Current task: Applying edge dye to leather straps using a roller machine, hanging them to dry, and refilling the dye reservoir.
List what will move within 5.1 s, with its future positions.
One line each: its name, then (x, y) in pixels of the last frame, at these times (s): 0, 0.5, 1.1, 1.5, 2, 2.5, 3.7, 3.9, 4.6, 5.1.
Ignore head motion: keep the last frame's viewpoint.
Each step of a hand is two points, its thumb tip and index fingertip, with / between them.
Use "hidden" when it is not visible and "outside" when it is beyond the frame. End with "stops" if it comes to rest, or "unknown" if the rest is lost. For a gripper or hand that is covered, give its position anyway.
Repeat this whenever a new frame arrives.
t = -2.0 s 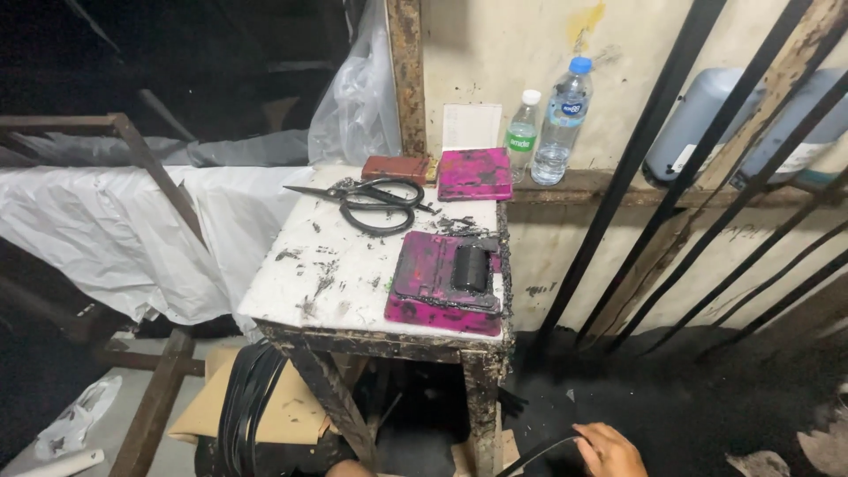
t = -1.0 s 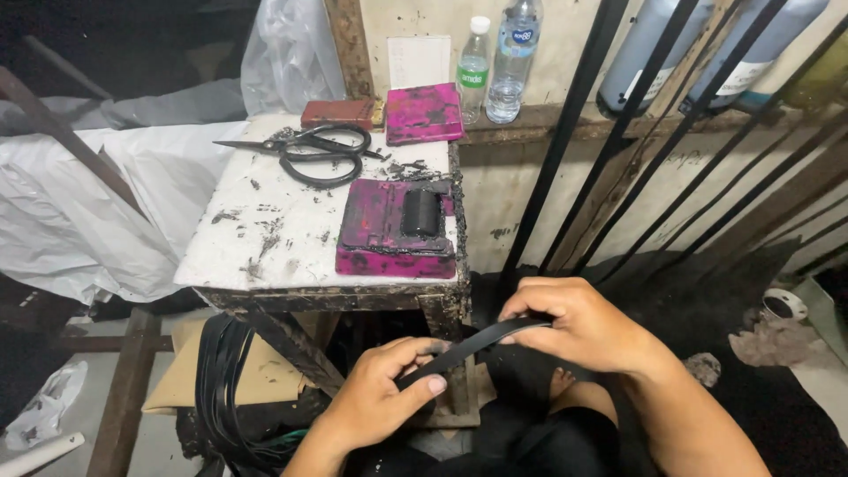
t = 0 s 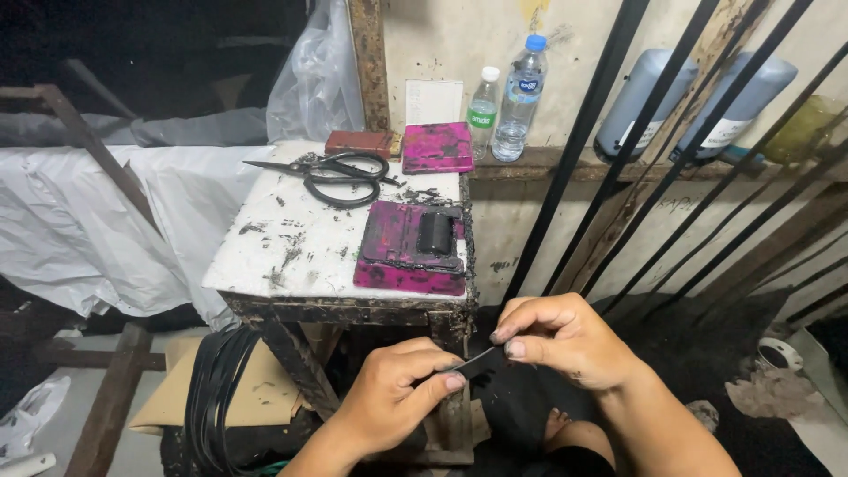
black leather strap: (477, 360) (469, 359) (376, 310) (297, 201) (315, 201) (295, 200) (197, 212) (218, 245) (239, 237) (244, 238)
left hand: (460, 375)/(467, 373) (449, 368)/(451, 365) (277, 357)/(283, 349) (198, 277)/(195, 265) (244, 245)/(239, 229) (213, 240)/(210, 228) (113, 228)/(112, 211) (160, 243)/(166, 227) (395, 249)/(394, 237) (400, 246)/(401, 239)
right hand: (510, 353)/(501, 342) (494, 363)/(468, 342) (543, 264)/(536, 256) (486, 224)/(477, 205) (444, 219)/(441, 209) (442, 224)/(437, 212) (426, 240)/(411, 229) (425, 241)/(411, 234) stops

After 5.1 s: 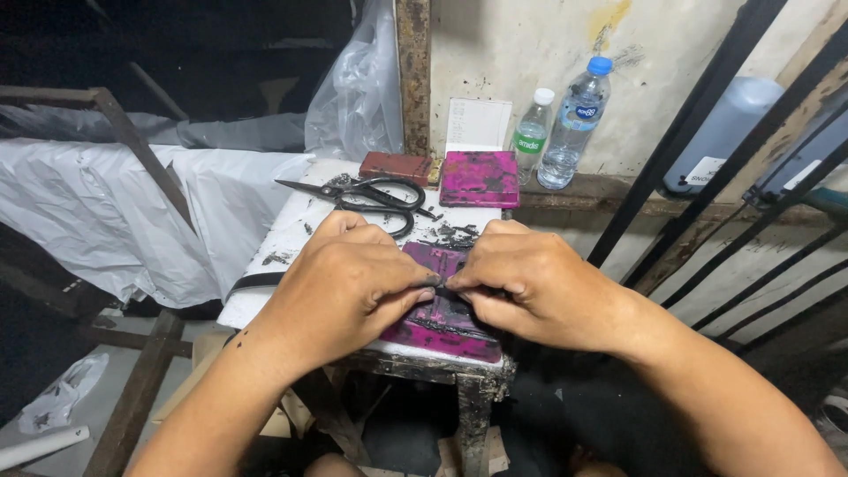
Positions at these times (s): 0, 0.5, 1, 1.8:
black leather strap: (262, 280) (267, 282) (272, 281) (512, 297)
right hand: (464, 294)/(450, 290) (491, 298)/(483, 290) (543, 299)/(544, 293) (670, 314)/(670, 306)

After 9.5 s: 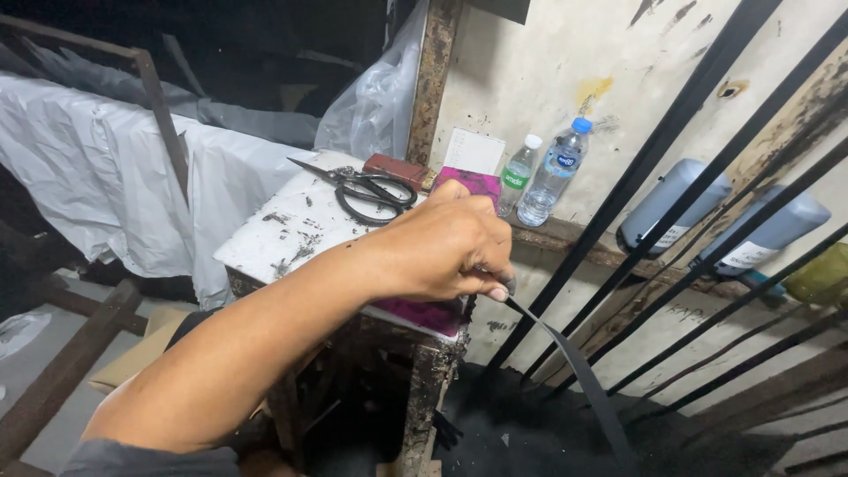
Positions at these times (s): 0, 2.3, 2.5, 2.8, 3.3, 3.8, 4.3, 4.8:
black leather strap: (583, 374) (555, 435) outside outside outside outside outside outside
left hand: (500, 301)/(495, 294) (498, 305)/(487, 307) (536, 344)/(492, 358) (625, 426)/(545, 437) (775, 291)/(705, 328) outside outside outside

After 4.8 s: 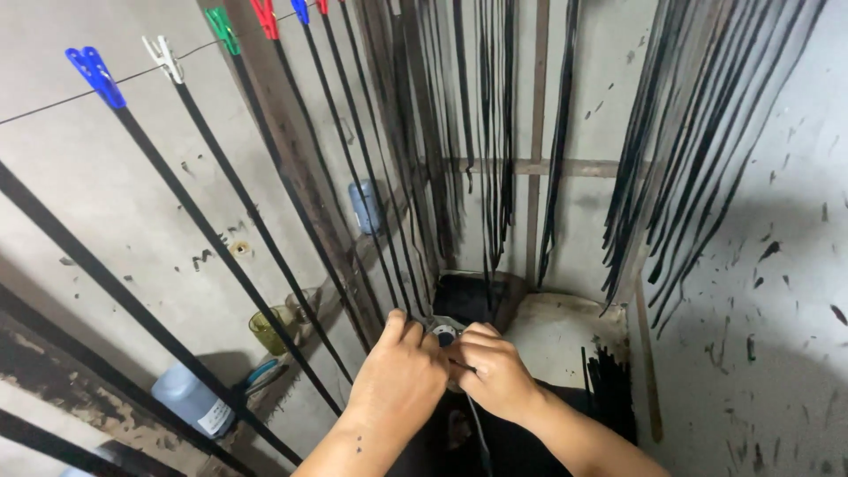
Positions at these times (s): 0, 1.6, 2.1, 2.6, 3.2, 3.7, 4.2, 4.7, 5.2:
black leather strap: (480, 431) (503, 212) (511, 166) (513, 130) (516, 110) (518, 101) (517, 98) (512, 97) (494, 96)
right hand: (443, 359)/(446, 369) (513, 100)/(522, 94) (513, 64)/(517, 63) (507, 42)/(511, 36) (510, 3)/outside outside outside outside (489, 8)/outside

